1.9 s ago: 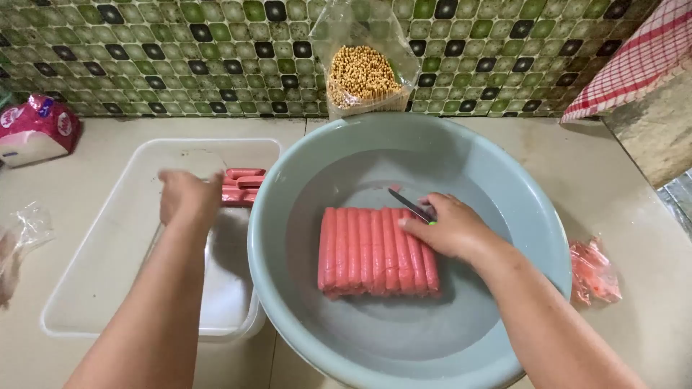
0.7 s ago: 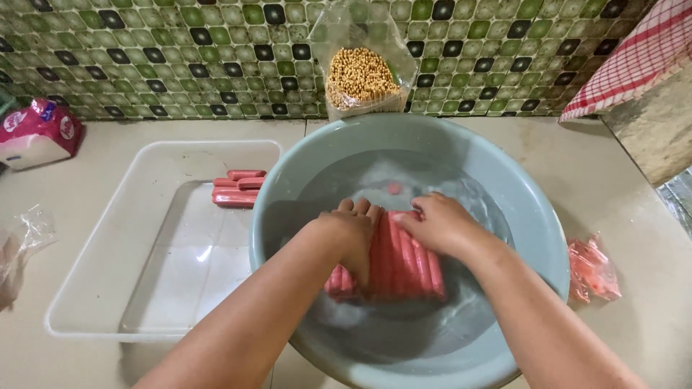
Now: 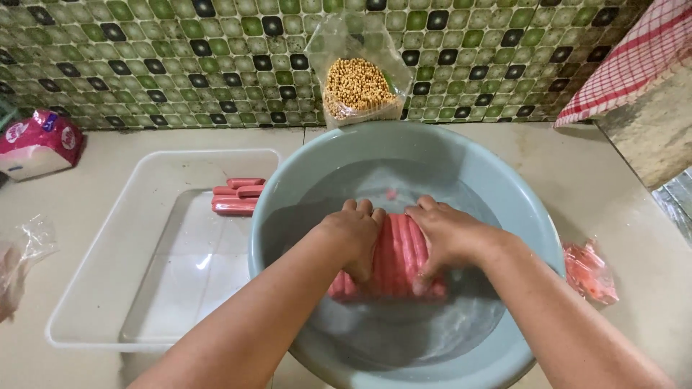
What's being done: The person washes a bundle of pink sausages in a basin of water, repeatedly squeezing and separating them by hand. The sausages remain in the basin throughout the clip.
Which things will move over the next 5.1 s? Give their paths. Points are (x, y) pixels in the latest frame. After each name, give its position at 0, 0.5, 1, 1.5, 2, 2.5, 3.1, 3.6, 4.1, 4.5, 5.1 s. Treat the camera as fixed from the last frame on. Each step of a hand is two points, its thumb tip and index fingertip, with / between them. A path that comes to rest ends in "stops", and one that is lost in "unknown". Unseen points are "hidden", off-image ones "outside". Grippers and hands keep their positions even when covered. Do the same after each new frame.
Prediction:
bundle of pink sausages: (389, 257) (389, 259) (385, 259) (387, 257) (383, 254) (383, 255) (380, 247) (379, 239) (378, 237) (374, 236) (375, 226)
left hand: (361, 287)/(374, 217) (368, 295)/(375, 219) (360, 277)/(376, 216) (354, 279)/(374, 217) (373, 267)/(345, 227) (368, 263)/(332, 210) (362, 207)/(335, 204) (382, 216)/(348, 195) (372, 202)/(331, 189) (349, 172)/(336, 198) (344, 172)/(335, 196)
right hand: (419, 303)/(408, 228) (413, 301)/(407, 220) (422, 275)/(388, 217) (412, 288)/(393, 225) (411, 269)/(388, 224) (409, 291)/(386, 224) (394, 293)/(394, 216) (389, 290)/(399, 212) (390, 286)/(397, 208) (378, 288)/(395, 204) (377, 280)/(395, 195)

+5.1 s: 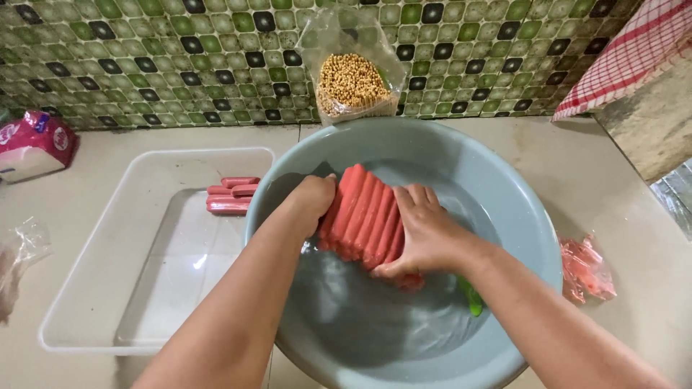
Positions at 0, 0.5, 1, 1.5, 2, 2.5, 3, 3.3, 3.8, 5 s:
bundle of pink sausages: (371, 225) (368, 241) (397, 257) (386, 236) (383, 253) (385, 249) (387, 251) (386, 244) (397, 222) (388, 215)
left hand: (340, 170)/(331, 194) (370, 190)/(352, 193) (394, 188)/(394, 188) (366, 163)/(352, 198) (367, 186)/(372, 212) (377, 186)/(377, 208) (380, 191)/(380, 214) (373, 178)/(373, 206) (387, 189)/(359, 206) (405, 208)/(354, 187)
right hand: (374, 279)/(392, 194) (368, 244)/(391, 201) (382, 184)/(386, 183) (412, 176)/(418, 189) (378, 184)/(387, 209) (392, 185)/(385, 217) (411, 194)/(404, 218) (367, 225)/(383, 220) (395, 195)/(406, 199) (372, 212)/(408, 188)

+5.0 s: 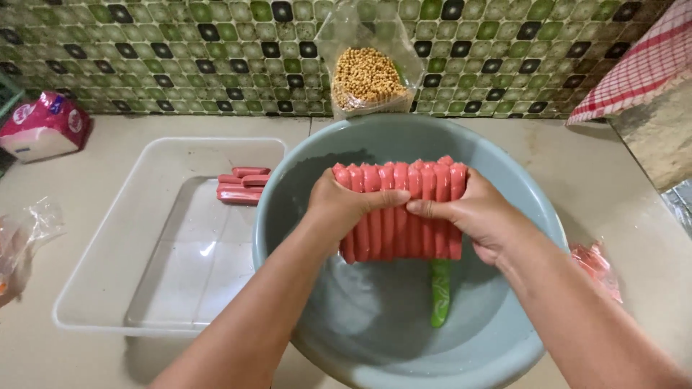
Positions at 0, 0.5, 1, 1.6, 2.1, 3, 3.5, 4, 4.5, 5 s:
left hand: (418, 204)/(367, 181) (388, 165)/(365, 180) (380, 160)/(362, 174) (378, 165)/(360, 177) (379, 165)/(357, 176) (371, 162)/(353, 174) (384, 165)/(370, 168) (447, 209)/(404, 187) (410, 230)/(403, 191) (419, 232)/(403, 189)
right hand: (384, 206)/(422, 185) (421, 163)/(428, 190) (447, 147)/(449, 184) (454, 164)/(472, 166) (452, 165)/(451, 193) (453, 146)/(447, 171) (443, 159)/(434, 164) (437, 168)/(427, 175) (423, 171)/(433, 192) (437, 181)/(429, 191)

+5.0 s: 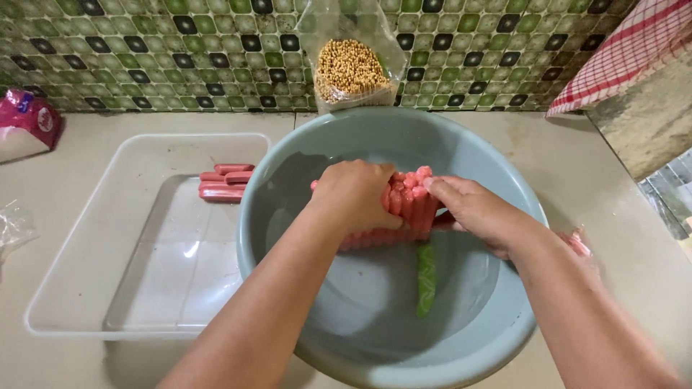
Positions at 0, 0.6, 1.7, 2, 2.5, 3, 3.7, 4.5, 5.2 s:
left hand: (403, 227)/(386, 184) (389, 226)/(385, 180) (396, 220)/(381, 187) (400, 220)/(380, 189) (393, 210)/(379, 181) (395, 210)/(376, 184) (405, 213)/(375, 183) (391, 202)/(373, 179) (407, 217)/(377, 184)
right hand: (418, 176)/(412, 186) (432, 184)/(421, 166) (407, 207)/(429, 182) (408, 203)/(428, 183) (409, 198)/(415, 151) (408, 192)/(422, 169) (401, 194)/(429, 175) (405, 190)/(402, 158) (407, 195)/(428, 182)

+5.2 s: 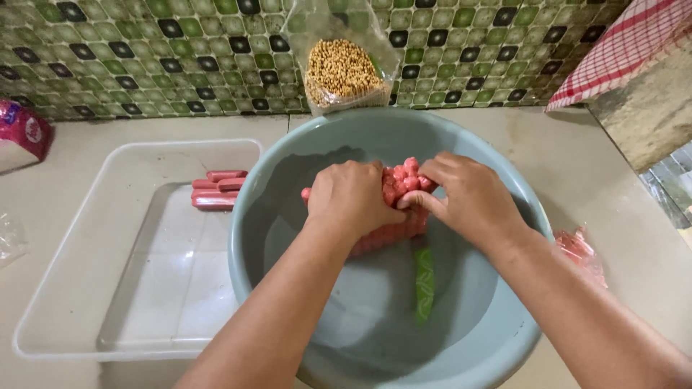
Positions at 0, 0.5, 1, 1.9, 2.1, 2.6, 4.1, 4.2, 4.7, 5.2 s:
bundle of pink sausages: (378, 207) (379, 208) (379, 207) (388, 216) (390, 216) (389, 213) (384, 211) (382, 208) (381, 208) (378, 212)
left hand: (405, 222)/(374, 188) (394, 216)/(372, 186) (400, 219)/(376, 187) (413, 250)/(386, 204) (422, 233)/(385, 210) (406, 238)/(386, 208) (400, 235)/(386, 195) (409, 234)/(383, 189) (399, 235)/(384, 186) (389, 232)/(382, 191)
right hand: (405, 199)/(426, 185) (413, 177)/(429, 190) (414, 166)/(412, 199) (429, 215)/(421, 223) (434, 211)/(439, 228) (443, 213)/(443, 220) (450, 227)/(435, 205) (450, 231)/(435, 205) (436, 204)/(434, 171) (416, 205)/(426, 192)

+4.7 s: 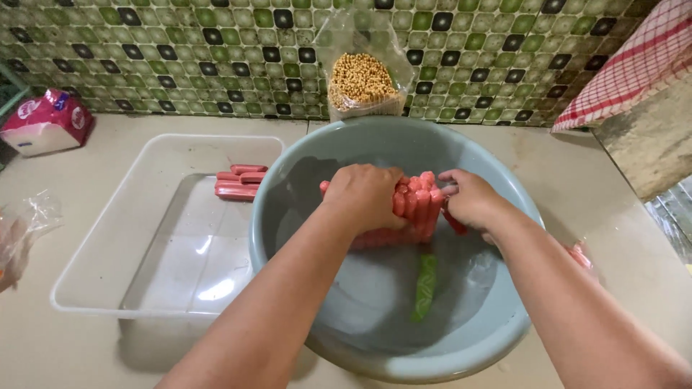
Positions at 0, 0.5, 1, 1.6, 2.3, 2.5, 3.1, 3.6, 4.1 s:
left hand: (404, 232)/(393, 188) (395, 228)/(391, 191) (384, 212)/(387, 195) (407, 228)/(392, 190) (415, 225)/(390, 186) (399, 216)/(385, 194) (385, 212)/(386, 195) (397, 222)/(399, 200) (400, 213)/(402, 199)
right hand: (441, 209)/(441, 179) (421, 205)/(432, 194) (426, 214)/(437, 201) (425, 209)/(437, 199) (429, 194)/(434, 190) (425, 201)/(438, 197) (437, 198)/(435, 203) (417, 221)/(427, 232) (422, 227)/(437, 234)

